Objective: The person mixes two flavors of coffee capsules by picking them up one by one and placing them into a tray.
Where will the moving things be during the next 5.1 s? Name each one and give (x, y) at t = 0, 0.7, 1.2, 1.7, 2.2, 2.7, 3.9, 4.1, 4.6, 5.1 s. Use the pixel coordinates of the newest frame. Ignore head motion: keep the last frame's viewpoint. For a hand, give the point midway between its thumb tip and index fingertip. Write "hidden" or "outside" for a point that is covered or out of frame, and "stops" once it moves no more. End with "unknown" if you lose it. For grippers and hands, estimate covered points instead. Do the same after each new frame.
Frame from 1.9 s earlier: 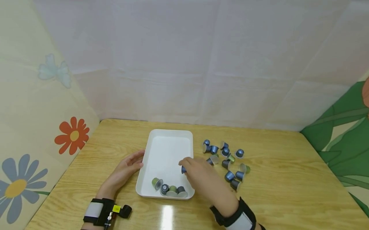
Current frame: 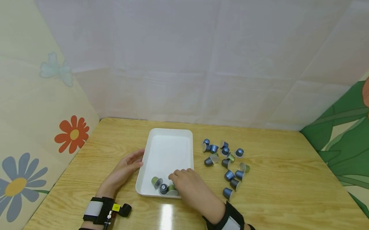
right hand: (182, 182) (189, 174) (200, 165) (207, 163) (212, 163) (213, 165) (215, 165) (216, 165) (215, 164) (210, 161)

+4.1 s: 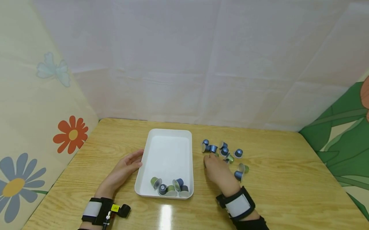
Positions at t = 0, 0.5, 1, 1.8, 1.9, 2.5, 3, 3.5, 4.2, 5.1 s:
dark gray coffee capsule: (205, 163) (205, 163) (202, 160) (198, 157) (198, 157) (191, 160) (182, 167) (175, 177) (168, 177) (168, 177)
right hand: (215, 165) (215, 164) (209, 161) (204, 157) (203, 157) (198, 160) (189, 169) (182, 177) (181, 178) (200, 162)

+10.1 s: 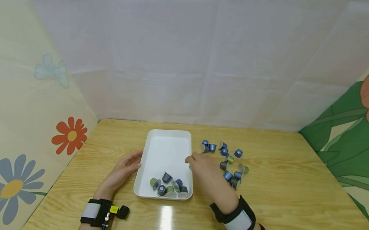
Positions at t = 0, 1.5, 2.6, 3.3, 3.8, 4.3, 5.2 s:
green coffee capsule: (190, 166) hidden hidden (173, 178) stops
right hand: (198, 166) (177, 184) (175, 184) (178, 179) (189, 186) (208, 195) (233, 197)

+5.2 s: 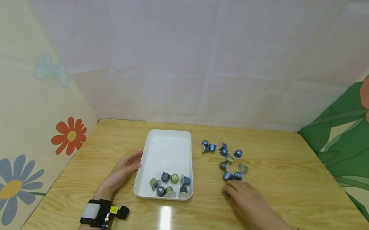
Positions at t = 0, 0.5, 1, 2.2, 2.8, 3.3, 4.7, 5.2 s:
blue coffee capsule: (227, 193) (227, 194) (223, 193) (188, 168) (176, 158) (172, 162) (175, 167) (175, 167)
right hand: (233, 197) (233, 197) (227, 194) (192, 171) (180, 162) (177, 165) (182, 161) (198, 155)

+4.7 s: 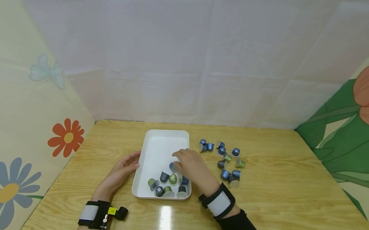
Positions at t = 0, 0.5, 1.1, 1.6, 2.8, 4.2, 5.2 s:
blue coffee capsule: (222, 150) (222, 150) hidden hidden (220, 151) hidden (207, 152)
right hand: (181, 160) (196, 154) (214, 155) (220, 156) (229, 165) (227, 163) (215, 153)

